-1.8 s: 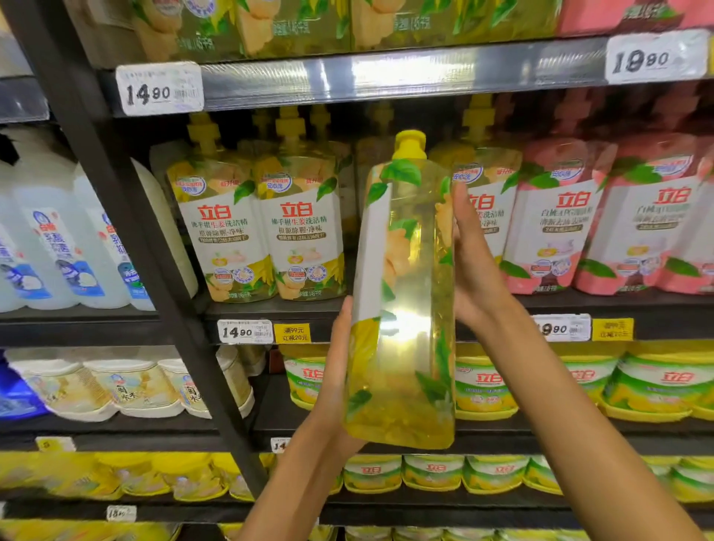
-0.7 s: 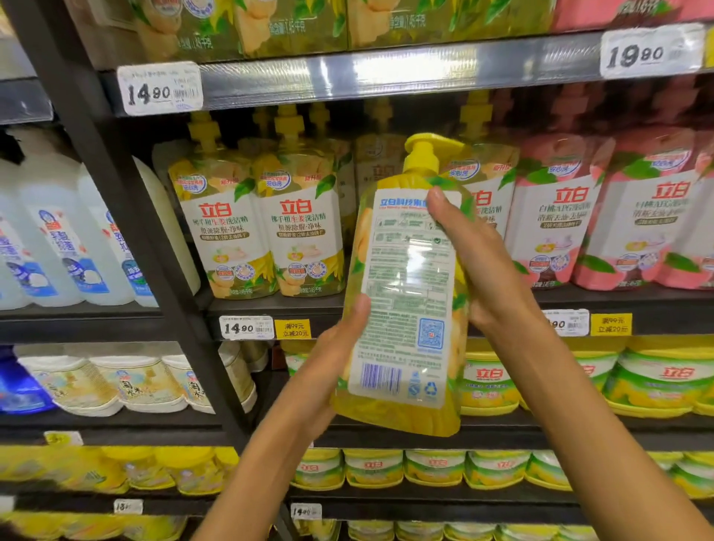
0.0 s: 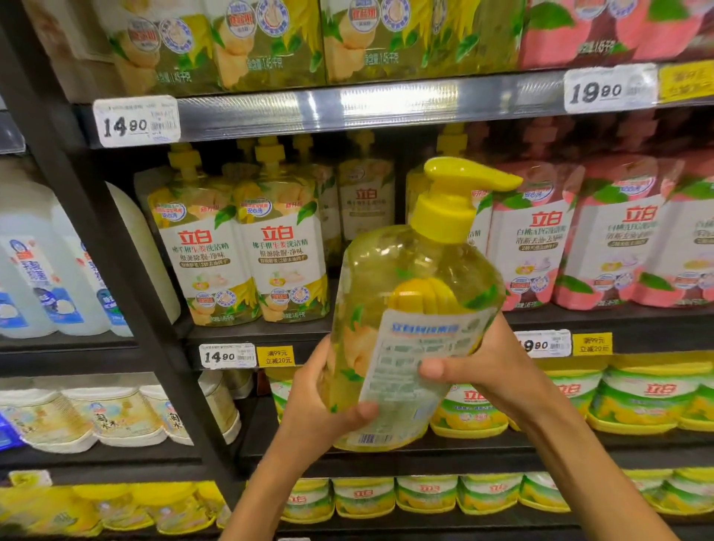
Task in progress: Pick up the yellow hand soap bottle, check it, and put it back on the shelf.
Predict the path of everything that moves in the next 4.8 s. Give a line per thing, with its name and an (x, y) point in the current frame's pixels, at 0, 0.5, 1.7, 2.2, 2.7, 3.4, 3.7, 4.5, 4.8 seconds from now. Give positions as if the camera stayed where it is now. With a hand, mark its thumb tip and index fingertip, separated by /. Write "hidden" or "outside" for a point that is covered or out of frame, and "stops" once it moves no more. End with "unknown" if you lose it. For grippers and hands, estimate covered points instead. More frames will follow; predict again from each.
yellow pump soap bottle: (407, 329) (398, 314) hidden (391, 324) (406, 323) (396, 319) (390, 345) (390, 342) (385, 335)
left hand: (390, 399)/(373, 333) (375, 375)/(367, 324) unknown
right hand: (421, 375)/(407, 301) (398, 354)/(401, 274) unknown

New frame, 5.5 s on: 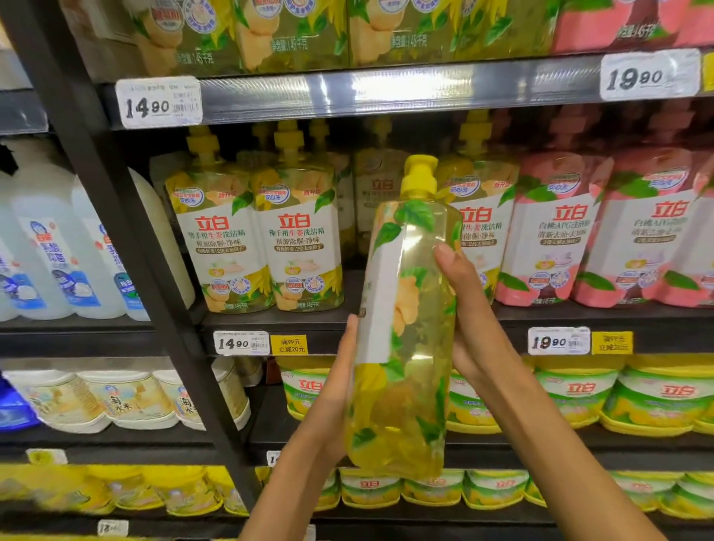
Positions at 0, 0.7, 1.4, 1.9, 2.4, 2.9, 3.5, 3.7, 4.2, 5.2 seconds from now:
yellow pump soap bottle: (406, 326) (427, 316) (403, 285) (377, 235) (379, 238) (380, 239) (381, 236) (381, 235) (380, 230) (388, 228)
left hand: (361, 322)/(411, 334) (366, 322)/(413, 328) (371, 303)/(385, 296) (348, 262)/(350, 252) (371, 280)/(360, 265) (382, 283)/(364, 264) (393, 315)/(336, 262) (392, 311)/(337, 262) (388, 304)/(337, 269) (513, 275)/(438, 231)
right hand: (425, 254)/(418, 231) (455, 254)/(425, 212) (415, 204)/(430, 193) (382, 175)/(392, 181) (396, 199)/(426, 172) (407, 202)/(435, 168) (391, 229)/(437, 175) (388, 237)/(433, 183) (389, 240)/(426, 196) (461, 173)/(503, 195)

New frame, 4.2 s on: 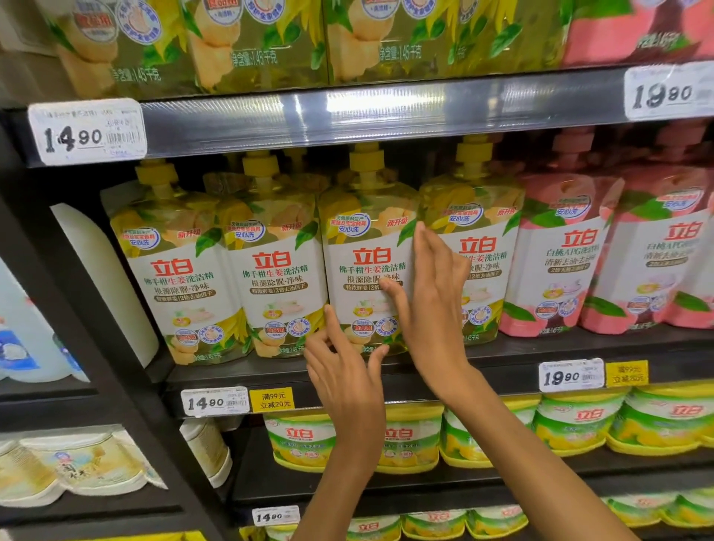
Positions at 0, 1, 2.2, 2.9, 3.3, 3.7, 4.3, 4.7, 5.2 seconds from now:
yellow pump soap bottle: (477, 254) (481, 254) (504, 265) (551, 311) (581, 358) (639, 396) outside (662, 400) (655, 408)
left hand: (384, 346)/(324, 309) (519, 307)/(437, 263) (467, 304)/(423, 263) (520, 364)/(484, 326) (550, 395)/(507, 368) (542, 411)/(555, 392) (569, 389)/(605, 373) (605, 437)/(556, 380) (615, 455)/(509, 355)
right hand: (383, 276)/(422, 225) (460, 198)/(506, 220) (465, 238)/(505, 193) (539, 233)/(519, 216) (587, 253)/(512, 249) (627, 282)/(557, 248) outside/(594, 265) (654, 249)/(550, 245) (638, 307)/(588, 263)

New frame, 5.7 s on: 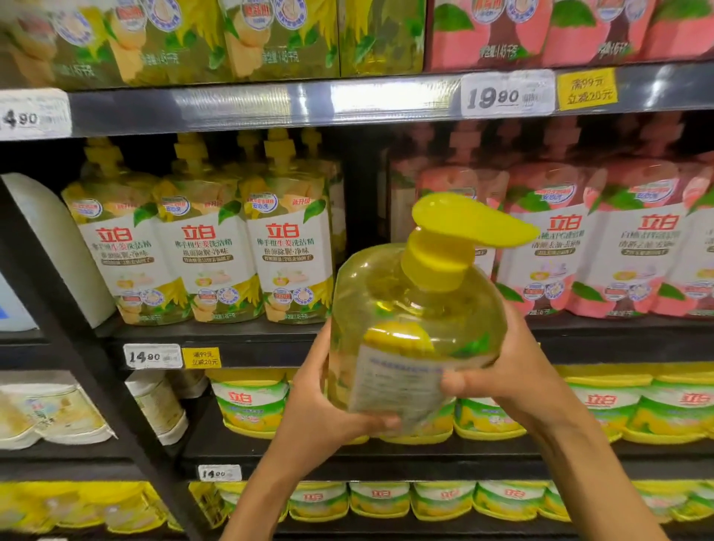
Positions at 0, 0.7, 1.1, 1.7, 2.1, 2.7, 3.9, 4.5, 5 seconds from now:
yellow pump soap bottle: (413, 340) (409, 327) (409, 345) (423, 340) (407, 325) (408, 348) (468, 351) (439, 328) (449, 300)
left hand: (407, 424)/(364, 326) (378, 360)/(392, 341) (380, 435)/(386, 435) (372, 324)/(423, 328) (334, 306)/(395, 310) (362, 322)/(415, 335) (427, 438)/(401, 353) (433, 375)/(414, 324) (398, 337)/(412, 327)
right hand: (438, 385)/(426, 274) (409, 287)/(422, 231) (462, 234)/(407, 236) (453, 238)/(424, 241) (415, 242)/(414, 240) (420, 276)/(390, 288) (501, 428)/(455, 290) (465, 296)/(451, 250) (542, 203)/(479, 205)

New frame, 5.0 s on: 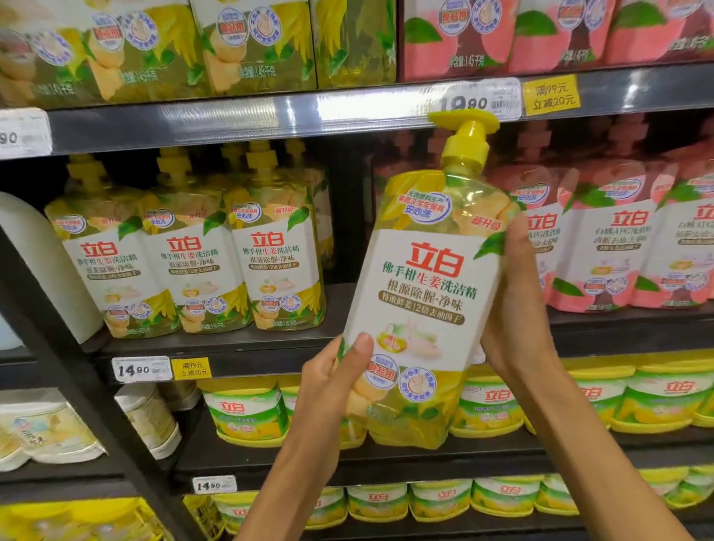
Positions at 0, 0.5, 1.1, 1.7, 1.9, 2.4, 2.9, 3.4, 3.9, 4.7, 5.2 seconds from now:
yellow pump soap bottle: (427, 301) (412, 308) (376, 319) (378, 314) (373, 326) (362, 262) (360, 259) (362, 258) (361, 255) (356, 245) (354, 244)
left hand: (378, 339)/(394, 329) (353, 325)/(392, 316) (349, 390)/(358, 407) (340, 326)/(379, 325) (354, 341)/(357, 326) (352, 290)/(346, 272) (357, 295)/(336, 269) (364, 300)/(332, 273) (372, 316)/(314, 283) (366, 311)/(314, 274) (367, 289)/(340, 243)
right hand: (508, 206)/(455, 208) (463, 222)/(461, 172) (386, 260)/(395, 225) (428, 248)/(377, 247) (400, 259)/(369, 265) (377, 211)/(371, 211) (376, 228)/(376, 214) (381, 233)/(382, 221) (377, 229)/(404, 189) (371, 252)/(396, 206) (442, 229)/(452, 196)

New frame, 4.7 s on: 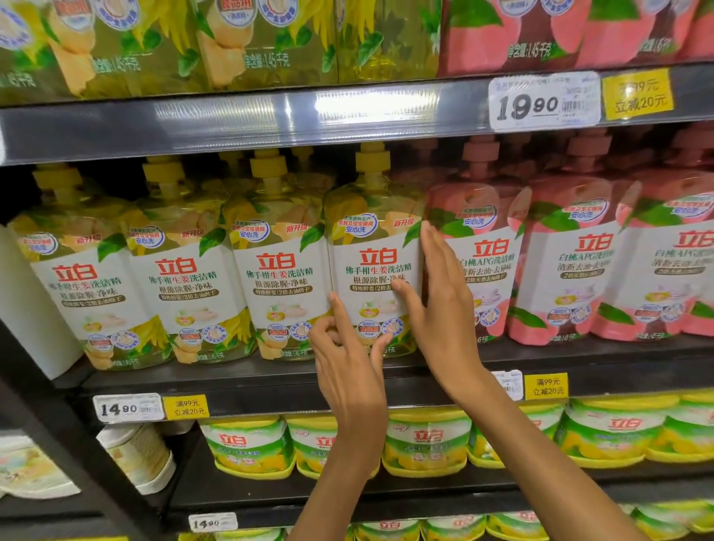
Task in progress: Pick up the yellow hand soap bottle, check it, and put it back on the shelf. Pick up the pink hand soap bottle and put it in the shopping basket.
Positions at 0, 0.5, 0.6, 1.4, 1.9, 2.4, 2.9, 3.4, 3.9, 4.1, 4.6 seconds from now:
pink pump soap bottle: (482, 259) (482, 259) (482, 259) (504, 263) (509, 262) (527, 279) (514, 288) (537, 303) (570, 364) (580, 373) (598, 406)
left hand: (387, 340)/(327, 298) (392, 319)/(362, 267) (440, 314)/(418, 256) (482, 269)/(429, 247) (481, 274)/(440, 256) (490, 271)/(465, 264) (498, 315)/(447, 292) (539, 330)/(467, 318) (551, 390)/(515, 353) (536, 386)/(522, 365) (510, 382)/(515, 363)
right hand: (396, 276)/(426, 223) (487, 254)/(499, 214) (513, 224)/(536, 189) (484, 241)/(526, 204) (492, 251)/(516, 198) (492, 222)/(524, 205) (507, 243)/(549, 182) (552, 243)/(547, 202) (565, 276)/(527, 252) (590, 285)/(561, 246) (649, 259)/(573, 268)

